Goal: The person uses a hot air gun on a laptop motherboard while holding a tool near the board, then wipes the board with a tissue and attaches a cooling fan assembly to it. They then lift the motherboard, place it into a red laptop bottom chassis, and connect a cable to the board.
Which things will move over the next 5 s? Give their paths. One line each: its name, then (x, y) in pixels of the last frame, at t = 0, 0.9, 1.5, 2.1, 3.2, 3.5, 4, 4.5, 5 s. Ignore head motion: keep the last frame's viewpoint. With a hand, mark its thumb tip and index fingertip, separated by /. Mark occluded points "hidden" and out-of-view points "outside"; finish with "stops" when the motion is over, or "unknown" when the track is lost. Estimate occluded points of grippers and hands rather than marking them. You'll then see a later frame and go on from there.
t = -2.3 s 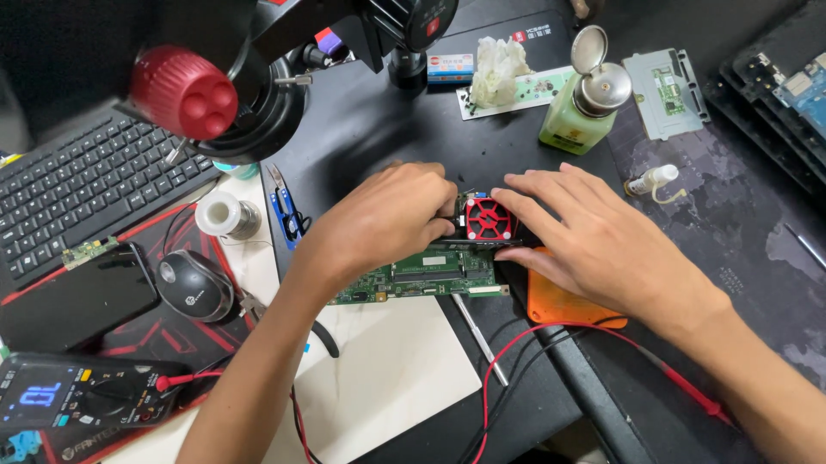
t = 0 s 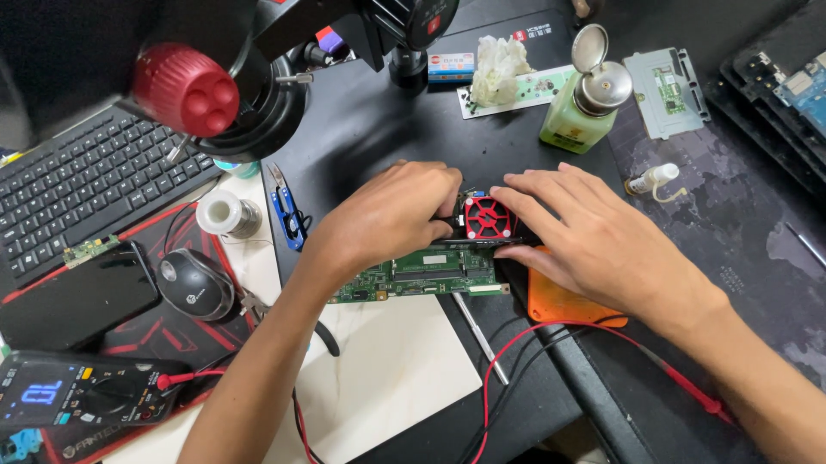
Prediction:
green laptop motherboard: (419, 266) (419, 266) (419, 266) (419, 266) (416, 247) (429, 243) (627, 282) (765, 309) (733, 301)
small red and black cooling fan assembly: (485, 219) (484, 210) (429, 143) (403, 134) (400, 146) stops
red and black multimeter probes with leads: (684, 383) (684, 383) (684, 383) (684, 383) (684, 383) (684, 383) (684, 383) (684, 383) (675, 361)
left hand: (444, 234)/(433, 212) (436, 214)/(428, 210) (373, 167)/(384, 163) (364, 140)/(358, 137) (447, 299)/(435, 178) (435, 308)/(447, 188) (648, 367)/(773, 261) (667, 397)/(709, 327) (650, 367)/(684, 334)
right hand: (506, 259)/(501, 192) (513, 248)/(504, 182) (483, 264)/(479, 188) (487, 328)/(478, 234) (586, 272)/(576, 236) (638, 312)/(641, 298) (744, 344)/(733, 288) outside (693, 399)/(712, 345)

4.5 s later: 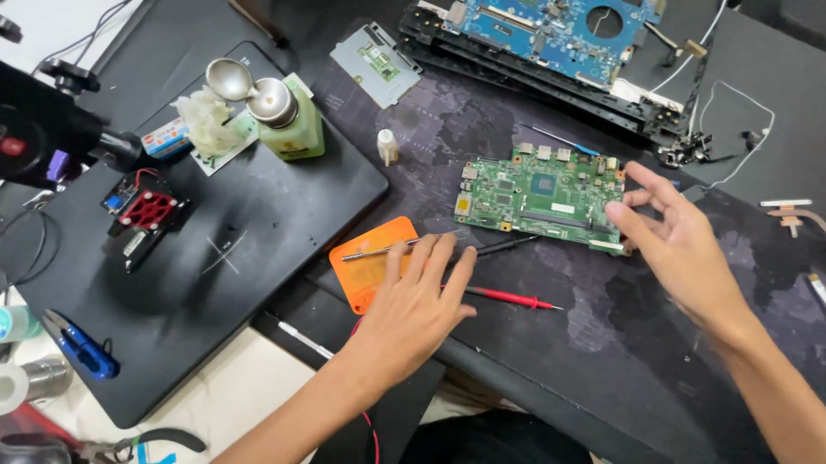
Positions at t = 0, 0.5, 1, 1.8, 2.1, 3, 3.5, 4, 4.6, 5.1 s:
green laptop motherboard: (545, 196) (520, 198) stops
red and black multimeter probes with leads: (506, 296) (477, 283) (476, 251) (227, 425) outside outside outside outside outside outside
left hand: (473, 319)/(467, 247) (452, 301)/(459, 262) (393, 331)/(401, 324) outside outside outside outside outside outside (191, 377)/(166, 345)
right hand: (615, 216)/(626, 170) (490, 310)/(476, 261) (511, 264)/(490, 239) (246, 444)/(197, 430) outside outside outside outside outside (499, 259)/(496, 212)

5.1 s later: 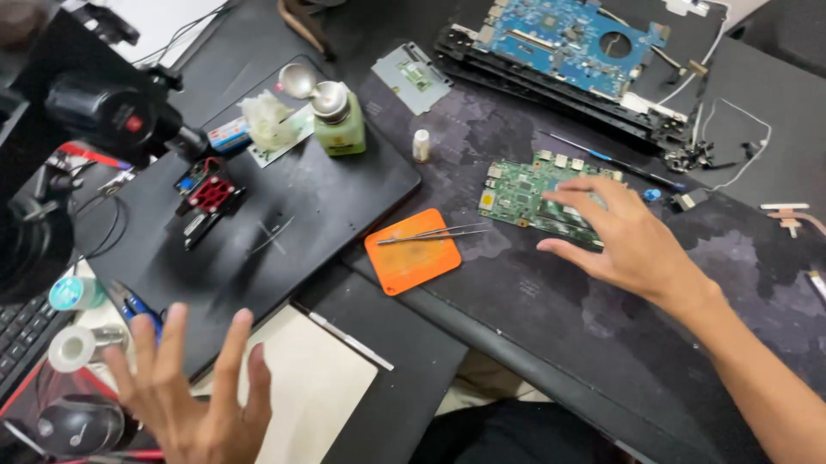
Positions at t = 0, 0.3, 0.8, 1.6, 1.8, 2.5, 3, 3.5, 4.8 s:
green laptop motherboard: (545, 196) (545, 204) (530, 250) (543, 261) (553, 262) (532, 233) stops
blue and black precision screwdriver: (612, 161) (612, 161) (612, 161) (655, 199) (731, 250) (711, 297) (720, 287) stops
left hand: (250, 352)/(234, 317) (420, 271)/(427, 237) (539, 281)/(563, 192) (530, 292)/(576, 201) (535, 288)/(572, 205) (608, 328)/(661, 268) outside outside outside
right hand: (543, 248)/(542, 204) (555, 245)/(575, 168) (594, 215)/(604, 177) (662, 214)/(665, 188) (716, 256)/(734, 238) (705, 352)/(770, 313) outside outside unknown

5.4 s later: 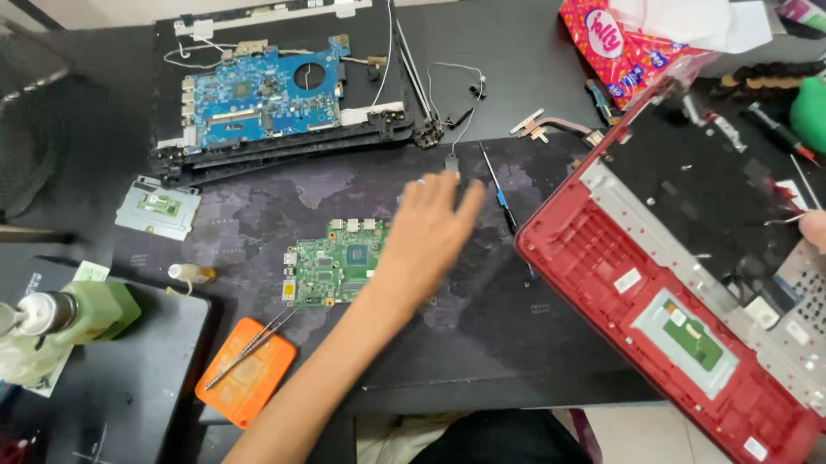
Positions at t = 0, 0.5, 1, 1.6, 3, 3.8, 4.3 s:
green laptop motherboard: (346, 264) (346, 264) (346, 264) (346, 264) (340, 250) (396, 278) (405, 260)
blue and black precision screwdriver: (506, 209) (538, 157) (528, 165) stops
red laptop chassis: hidden hidden hidden (603, 307) (442, 305) stops
small blue knob: (409, 193) (409, 193) (409, 193) (409, 193) (409, 193) (428, 189) (468, 164)
black connector with thin white cable: (452, 166) (452, 166) (456, 143) (462, 147) stops
left hand: (468, 223)/(469, 185) (559, 193)/(565, 182) (451, 191)/(466, 158) (373, 295)/(370, 205) (324, 306)/(289, 215) (388, 331)/(368, 245) (401, 309)/(385, 228)

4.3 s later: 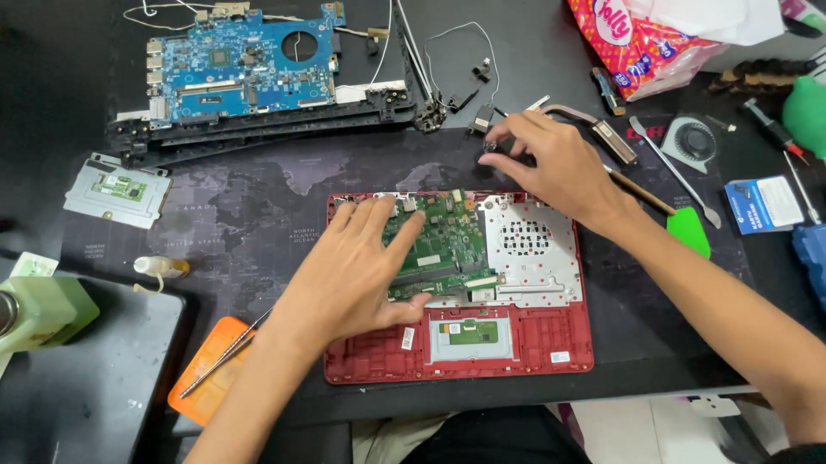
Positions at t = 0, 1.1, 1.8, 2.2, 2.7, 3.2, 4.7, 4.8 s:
green laptop motherboard: (419, 247) (495, 159) (413, 253) (412, 275) (420, 282) (419, 280) (415, 271) (416, 270)
left hand: (426, 301)/(411, 213) (289, 222)/(283, 192) (305, 239)/(311, 222) (322, 260)/(320, 259) (348, 288)/(356, 255) (352, 289)/(360, 257) (341, 271)/(340, 243) (339, 273)/(340, 250)
right hand: (489, 160)/(499, 137) (552, 186)/(563, 157) (489, 255)/(482, 220) (493, 261)/(485, 217) (491, 256)/(479, 219) (504, 210)/(469, 192) (502, 267)/(505, 256) (507, 257)/(512, 244)

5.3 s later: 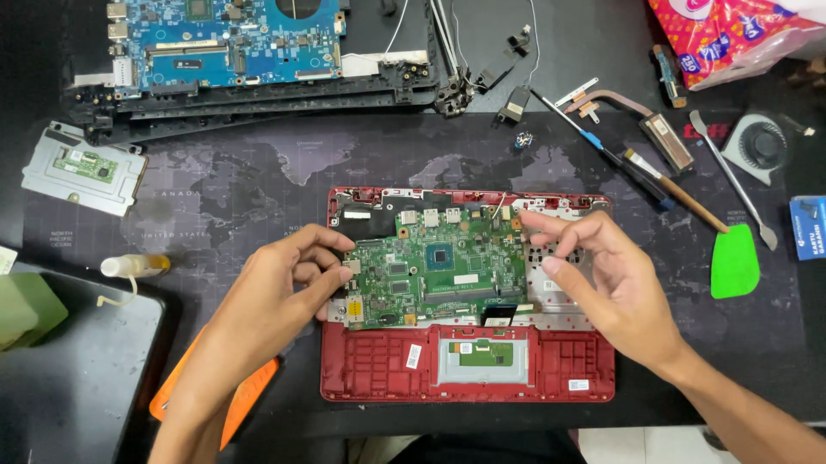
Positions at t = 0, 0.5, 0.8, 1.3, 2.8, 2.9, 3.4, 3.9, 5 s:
green laptop motherboard: (435, 268) (427, 260) (422, 257) (415, 257) (408, 253) (409, 252) (409, 251) (410, 251) (410, 241)
left hand: (346, 276)/(352, 259) (337, 259)/(332, 244) (328, 248)/(325, 240) (319, 250)/(317, 238) (300, 248)/(311, 237) (298, 248)/(313, 236) (306, 247)/(313, 232) (315, 247)/(297, 254) (333, 258)/(317, 225)
right hand: (549, 268)/(558, 257) (535, 278)/(547, 267) (530, 282)/(542, 267) (522, 287)/(532, 269) (512, 314)/(516, 267) (510, 312)/(516, 267) (508, 310)/(514, 265) (504, 310)/(508, 252) (588, 245)/(595, 209)

